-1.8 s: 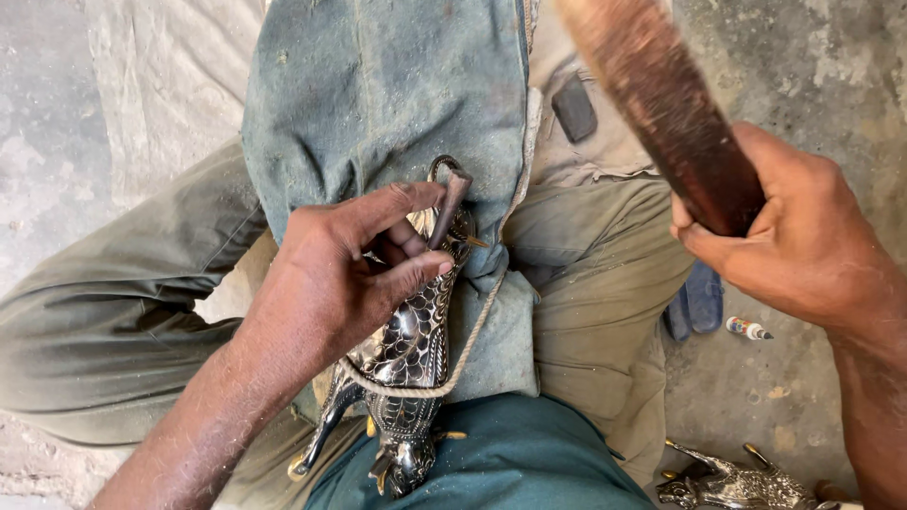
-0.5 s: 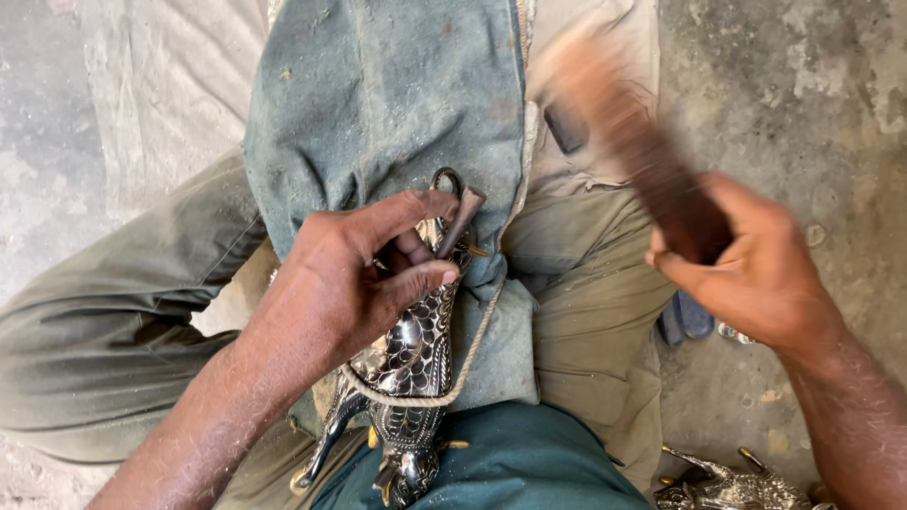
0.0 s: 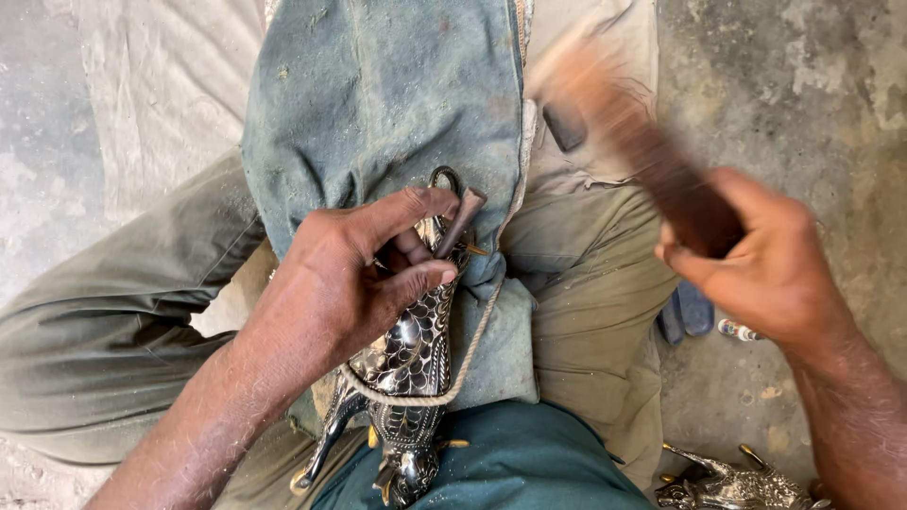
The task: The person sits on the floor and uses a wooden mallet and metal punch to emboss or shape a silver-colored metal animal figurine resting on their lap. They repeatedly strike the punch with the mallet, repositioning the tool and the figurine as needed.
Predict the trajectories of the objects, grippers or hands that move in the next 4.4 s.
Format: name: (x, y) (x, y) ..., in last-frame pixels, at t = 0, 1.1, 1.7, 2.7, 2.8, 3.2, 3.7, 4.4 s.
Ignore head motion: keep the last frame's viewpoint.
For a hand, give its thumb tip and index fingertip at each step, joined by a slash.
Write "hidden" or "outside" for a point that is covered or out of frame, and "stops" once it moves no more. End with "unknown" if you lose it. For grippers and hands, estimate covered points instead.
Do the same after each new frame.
wooden mallet stick: (646, 149) (717, 142) (632, 184) (647, 183) (741, 166) (626, 228) (654, 244) (637, 244)
metal punch: (459, 224) (451, 228) (452, 233) (462, 237) (465, 235) (459, 235) (427, 236) (473, 261)
left hand: (448, 278)/(455, 204) (448, 284)/(448, 221) (448, 283)/(449, 218) (455, 289)/(466, 219) (457, 288)/(467, 218) (451, 283)/(462, 215) (432, 295)/(422, 238) (460, 301)/(476, 234)
right hand: (686, 256)/(680, 215) (689, 254)/(714, 172) (683, 284)/(678, 206) (663, 289)/(670, 200) (668, 278)/(674, 197) (673, 280)/(670, 206) (642, 305)/(645, 252) (678, 329)/(688, 282)

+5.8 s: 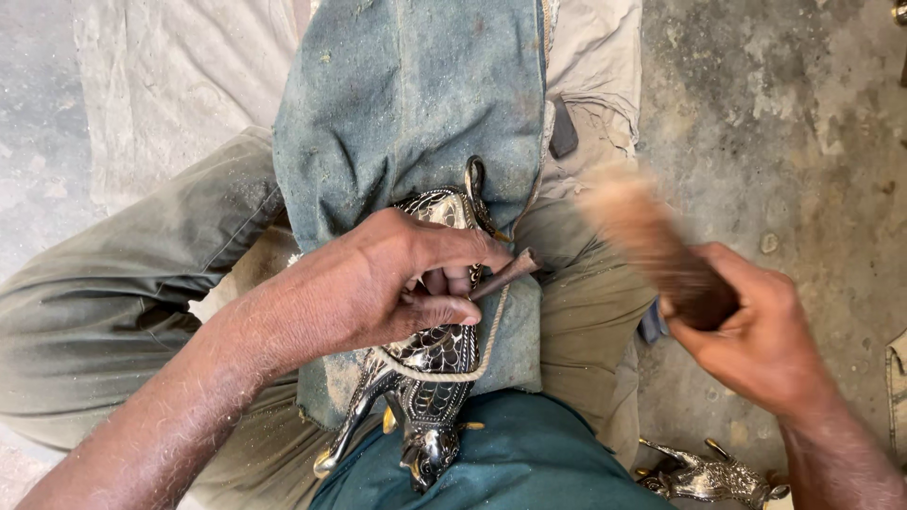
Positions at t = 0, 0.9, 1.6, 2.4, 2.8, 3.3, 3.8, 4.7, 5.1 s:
wooden mallet stick: (663, 258) (654, 273) (672, 256) (708, 220) (725, 218) (680, 244) (634, 265) (653, 248) (688, 216)
left hand: (488, 322)/(526, 255) (483, 330)/(525, 269) (479, 326)/(521, 275) (472, 323)/(508, 262) (464, 328)/(503, 274) (469, 328)/(508, 270) (472, 328)/(510, 272) (468, 320)/(501, 264) (468, 325)/(505, 265)
right hand: (662, 316)/(664, 278) (658, 313)/(672, 280) (659, 315)/(666, 273) (652, 310)/(658, 265) (648, 306)/(653, 264) (664, 304)/(673, 258) (657, 299)/(663, 254) (660, 301)/(669, 261) (649, 309)/(653, 264)

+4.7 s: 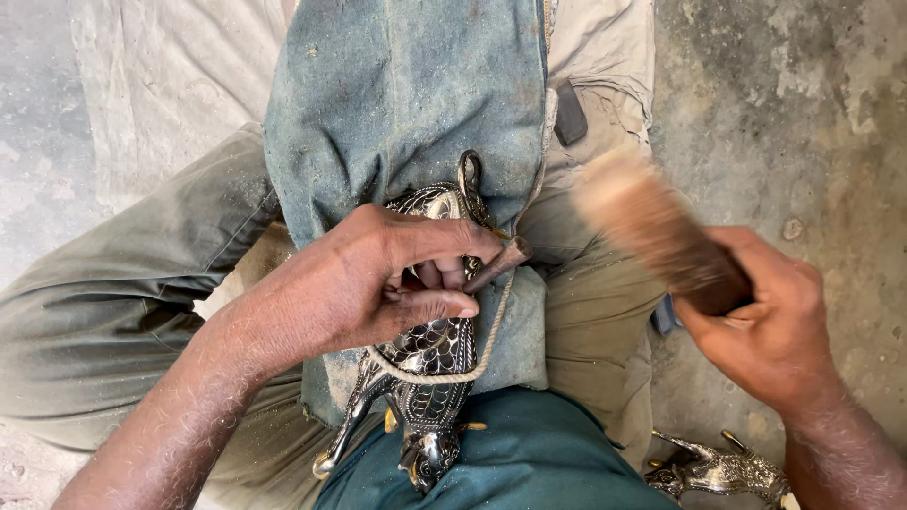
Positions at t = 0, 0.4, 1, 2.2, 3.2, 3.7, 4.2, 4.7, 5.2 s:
wooden mallet stick: (666, 238) (703, 204) (620, 251) (794, 189) (627, 248) (807, 169) (787, 146) (774, 342) (707, 390)
metal punch: (495, 268) (493, 275) (497, 275) (492, 266) (492, 267) (490, 263) (491, 254) (212, 260) (272, 254)
engraved metal animal figurine: (432, 337) (432, 338) (433, 337) (435, 335) (433, 334) (434, 334) (436, 328) (423, 316) (423, 316)
left hand: (471, 317)/(505, 259) (472, 322)/(509, 260) (472, 319)/(508, 263) (475, 316)/(508, 254) (467, 317)/(503, 252) (473, 311)/(501, 244) (471, 302)/(498, 237) (242, 297)/(217, 261) (304, 287)/(284, 255)
right hand: (673, 293)/(683, 252) (662, 301)/(666, 255) (657, 300)/(654, 259) (679, 278)/(689, 235) (671, 280)/(673, 240) (682, 261)/(697, 211) (690, 263)/(705, 225) (649, 327)/(714, 296) (559, 354)/(601, 328)

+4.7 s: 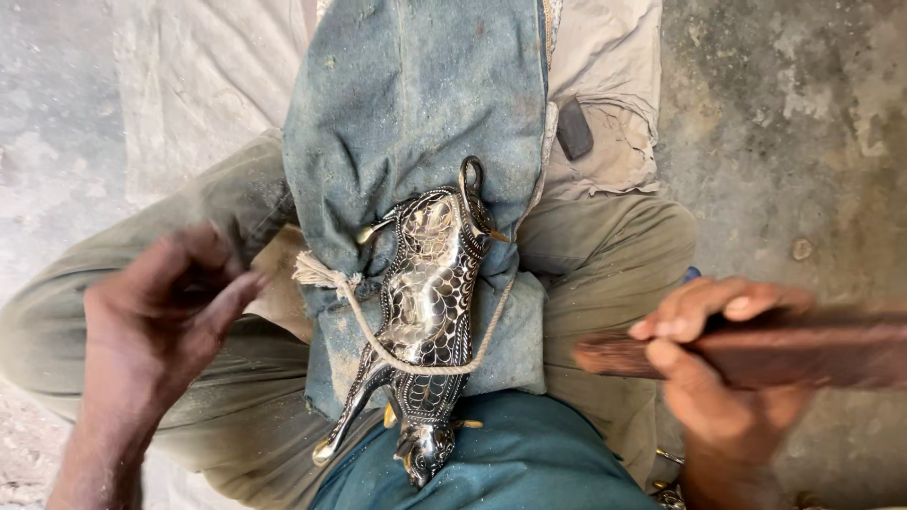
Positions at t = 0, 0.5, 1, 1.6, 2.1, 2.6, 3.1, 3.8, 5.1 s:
wooden mallet stick: (772, 354) (707, 403) (757, 214) (730, 202) (641, 229) (585, 260) (676, 200) (691, 213) (660, 262)
metal punch: (227, 258) (284, 252) (431, 211) (445, 277) (463, 287) (467, 286) (472, 292) (485, 293) (497, 305)
engraved metal animal figurine: (428, 319) (428, 319) (415, 323) (423, 338) (429, 333) stops
left hand: (253, 295)/(231, 259) (312, 286)/(295, 254) (436, 272)/(433, 208) (442, 336)/(447, 266) (453, 337)/(454, 275) (456, 341)/(468, 274) (463, 344)/(476, 270) (470, 340)/(487, 275) (468, 350)/(500, 288)
right hand: (649, 337)/(713, 307) (560, 363)/(601, 338) (651, 289)/(668, 246) (665, 263)/(687, 214) (645, 300)/(649, 262) (634, 315)/(621, 268) (640, 313)/(639, 271) (645, 313)/(644, 267) (646, 328)/(648, 282)

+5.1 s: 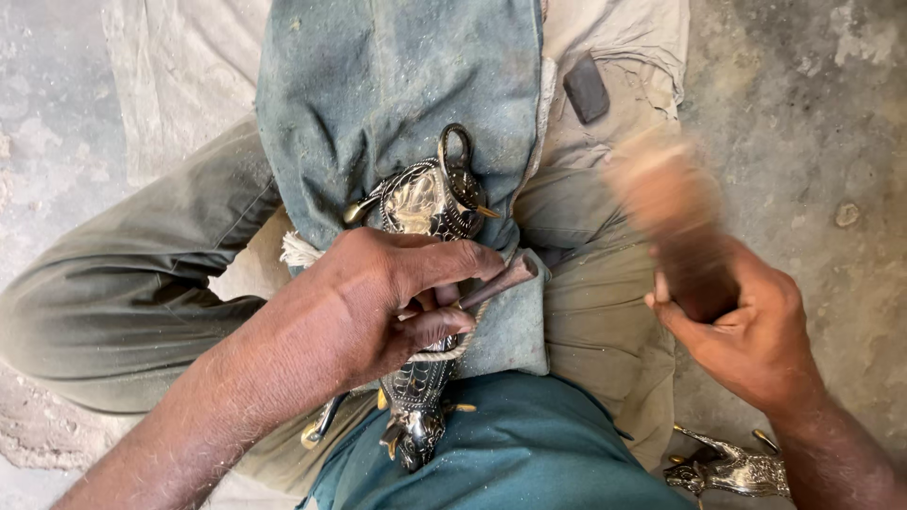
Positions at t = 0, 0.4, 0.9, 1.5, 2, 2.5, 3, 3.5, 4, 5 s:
wooden mallet stick: (680, 234) (644, 247) (798, 204) (681, 195) (623, 228) (617, 218) (657, 195) (622, 239) (612, 229) (625, 240)
metal punch: (497, 283) (500, 282) (504, 282) (456, 259) (466, 274) (465, 270) (467, 276) (467, 276) (467, 272) (466, 280)
left hand: (468, 330)/(501, 266) (473, 330)/(506, 262) (470, 326)/(500, 270) (439, 315)/(451, 252) (450, 320)/(480, 252) (457, 316)/(480, 246) (454, 328)/(475, 261) (455, 326)/(479, 258) (458, 327)/(476, 259) (453, 325)/(475, 264)
right hand: (663, 304)/(666, 256) (659, 307)/(663, 265) (667, 302)/(678, 266) (653, 286)/(660, 240) (675, 280)/(675, 225) (666, 287)/(661, 235) (664, 275)/(658, 221) (687, 276)/(686, 220) (667, 276)/(668, 228) (679, 268)/(680, 211)

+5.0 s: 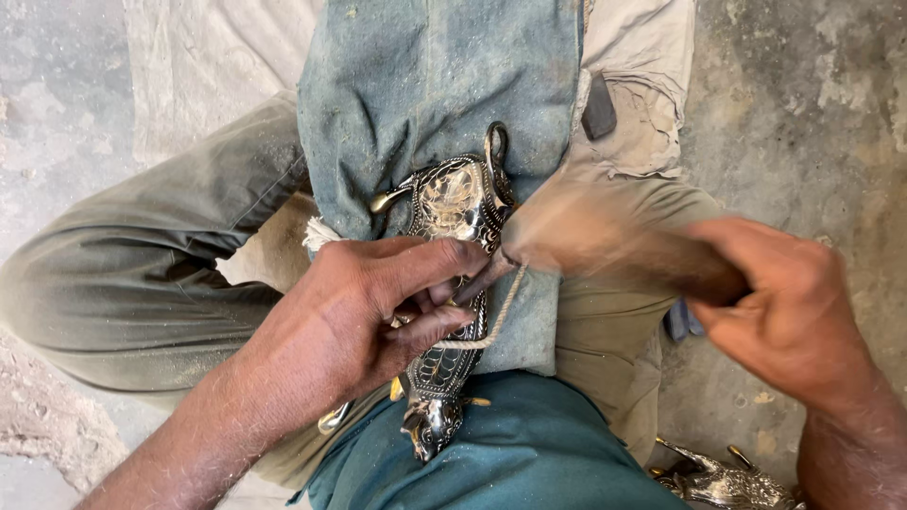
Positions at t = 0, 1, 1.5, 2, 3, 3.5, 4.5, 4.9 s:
wooden mallet stick: (626, 252) (630, 229) (628, 219) (624, 236) (793, 162) (660, 250) (689, 271) outside
metal punch: (483, 278) (474, 273) (475, 265) (473, 270) (492, 272) (494, 273) (499, 289) (493, 295)
left hand: (467, 322)/(493, 263) (466, 322)/(486, 259) (462, 322)/(481, 256) (461, 318)/(476, 253) (474, 322)/(499, 258) (477, 317)/(503, 257) (482, 326)/(512, 266) (475, 325)/(504, 272)
right hand: (676, 282)/(681, 228) (680, 288)/(680, 235) (692, 273)/(694, 231) (693, 271)/(694, 221) (733, 280)/(744, 223) (732, 287)/(738, 234) (765, 291)/(776, 241) (805, 286)/(857, 252)

